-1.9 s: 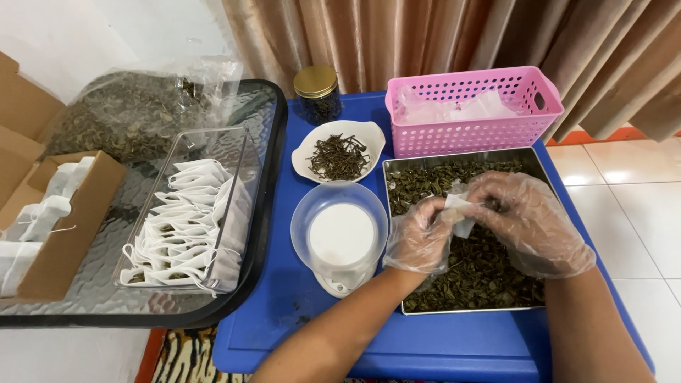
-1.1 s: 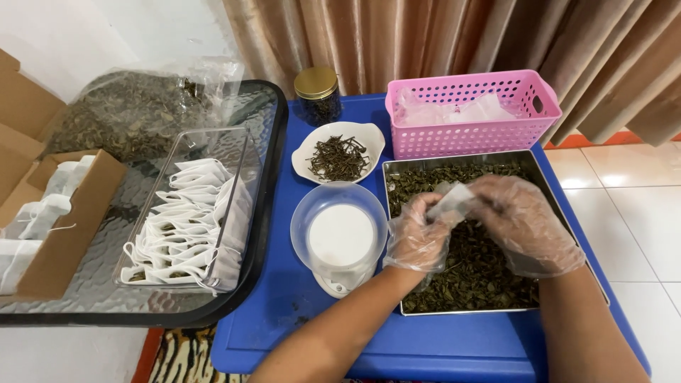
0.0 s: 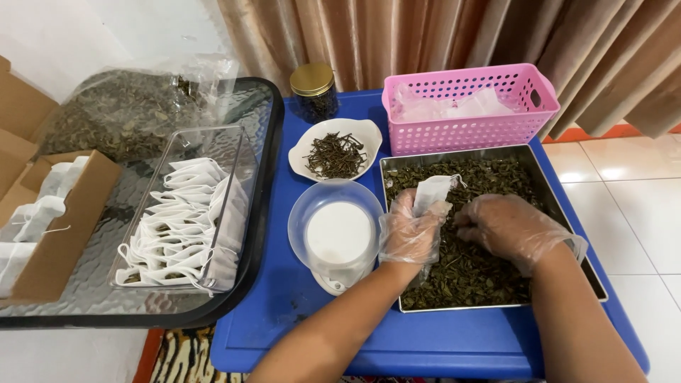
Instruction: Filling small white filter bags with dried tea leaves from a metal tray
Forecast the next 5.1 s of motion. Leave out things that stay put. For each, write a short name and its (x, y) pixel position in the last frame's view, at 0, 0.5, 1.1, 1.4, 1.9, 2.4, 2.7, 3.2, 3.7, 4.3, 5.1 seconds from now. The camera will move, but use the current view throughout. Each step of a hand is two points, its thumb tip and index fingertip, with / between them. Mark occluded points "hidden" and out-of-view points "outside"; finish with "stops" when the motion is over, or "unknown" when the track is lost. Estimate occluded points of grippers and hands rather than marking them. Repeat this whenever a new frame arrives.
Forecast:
small white filter bag: (433, 195) (438, 199) (440, 204) (440, 204) (442, 203) (440, 201) (441, 202) (435, 212) (443, 203) (441, 209) (459, 196)
left hand: (440, 205)/(429, 192) (449, 204)/(437, 196) (452, 209)/(443, 201) (448, 211)/(443, 201) (452, 209)/(444, 201) (454, 210)/(441, 198) (455, 210)/(448, 199) (452, 214)/(447, 203) (452, 212)/(445, 198) (451, 217)/(447, 207) (456, 217)/(451, 209)
right hand: (459, 235)/(458, 223) (489, 174)/(482, 171) (478, 188)/(471, 181) (475, 191)/(466, 184) (484, 181)/(481, 173) (480, 190)/(462, 184) (469, 195)/(454, 182) (450, 214)/(440, 206) (457, 197)/(453, 191) (449, 213)/(439, 201) (482, 182)/(478, 190)

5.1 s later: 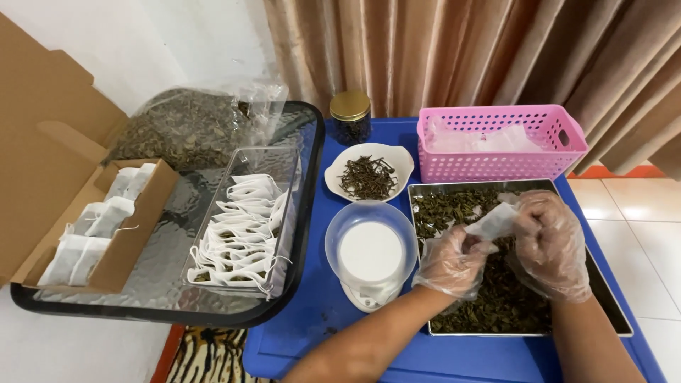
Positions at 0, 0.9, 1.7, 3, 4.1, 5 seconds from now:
small white filter bag: (493, 222) (479, 230) (476, 229) (461, 222) (471, 224) (478, 230)
left hand: (488, 243)/(482, 235) (454, 227)/(484, 222) (439, 230)/(460, 219) (450, 228)/(451, 219) (470, 229)/(473, 211) (476, 235)/(478, 222)
right hand: (519, 211)/(514, 219) (502, 226)/(488, 212) (490, 222)/(492, 208) (467, 264)/(464, 252) (515, 208)/(507, 197) (511, 206)/(506, 194)

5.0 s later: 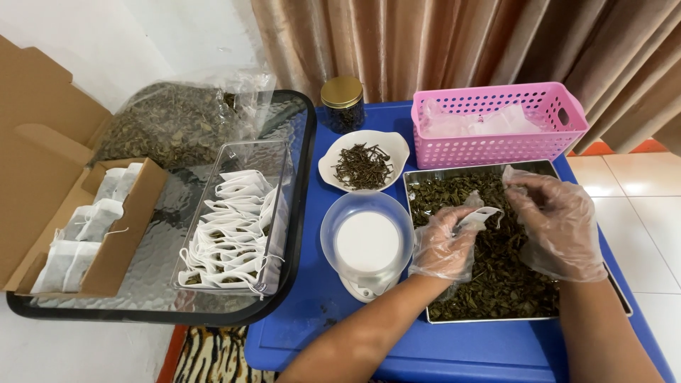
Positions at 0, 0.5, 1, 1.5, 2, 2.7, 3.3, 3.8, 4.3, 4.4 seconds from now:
small white filter bag: (477, 218) (476, 219) (475, 221) (478, 220) (476, 221) (473, 218) (477, 221) (482, 197) (378, 220) (355, 228)
left hand: (474, 224)/(477, 210) (475, 223)/(472, 211) (478, 226)/(476, 213) (478, 223)/(476, 214) (479, 223)/(479, 214) (479, 221)/(475, 212) (487, 234)/(481, 228) (521, 334)/(537, 293) (518, 322)/(530, 291) (520, 333)/(524, 304)
right hand: (510, 193)/(505, 181) (504, 200)/(500, 189) (494, 213)/(492, 204) (501, 208)/(495, 192) (495, 213)/(493, 200) (491, 215)/(483, 208) (486, 218)/(478, 212) (500, 193)/(500, 190) (395, 209)/(388, 202) (393, 190)/(390, 186)

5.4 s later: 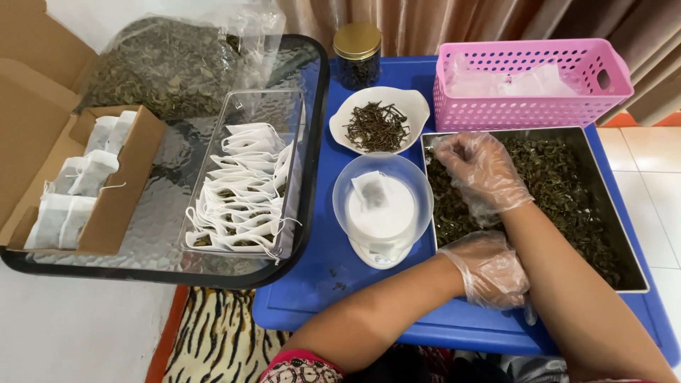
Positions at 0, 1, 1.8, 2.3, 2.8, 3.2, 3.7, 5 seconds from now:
small white filter bag: (370, 190) (370, 190) (370, 199) (365, 213) (243, 75) (258, 128) (251, 144) (254, 138)
left hand: (531, 297)/(538, 279) (541, 284)/(537, 264) (536, 284)/(535, 263) (535, 288)/(537, 266) (530, 278)/(538, 268) (531, 294)/(541, 264) (310, 276)/(289, 244) (197, 265)/(157, 224)
right hand: (441, 151)/(436, 147) (399, 184)/(388, 180) (370, 213)/(362, 190) (360, 196)/(353, 206) (256, 73)/(248, 74) (248, 107)/(278, 111) (208, 141)/(245, 124) (203, 126)/(244, 103)

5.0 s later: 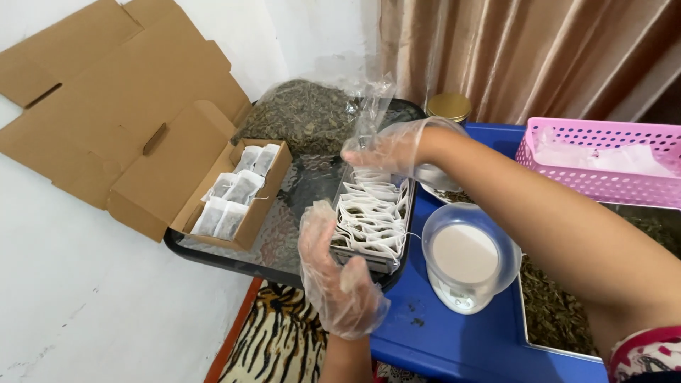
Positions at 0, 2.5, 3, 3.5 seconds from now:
left hand: (349, 257)/(331, 222) (558, 319)/(584, 330) (519, 319)/(588, 311) (503, 322)/(563, 321)
right hand: (346, 160)/(364, 147) (644, 344)/(643, 285) (568, 287)/(554, 247) (543, 277)/(541, 234)

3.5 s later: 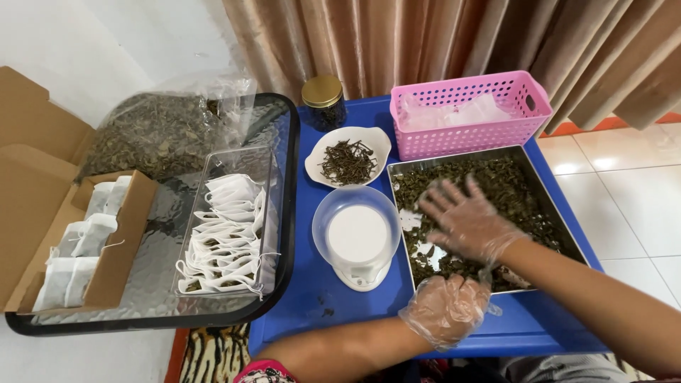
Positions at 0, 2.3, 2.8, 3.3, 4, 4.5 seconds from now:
small white filter bag: hidden (485, 114) (494, 111) (528, 99) (429, 167) (438, 182)
left hand: (407, 284)/(452, 269) (467, 299)/(495, 292) unknown
right hand: (421, 239)/(416, 198) (506, 81)/(510, 83) (508, 111)/(513, 102) (551, 97)/(551, 96) (464, 180)/(468, 165) (439, 204)/(439, 190)

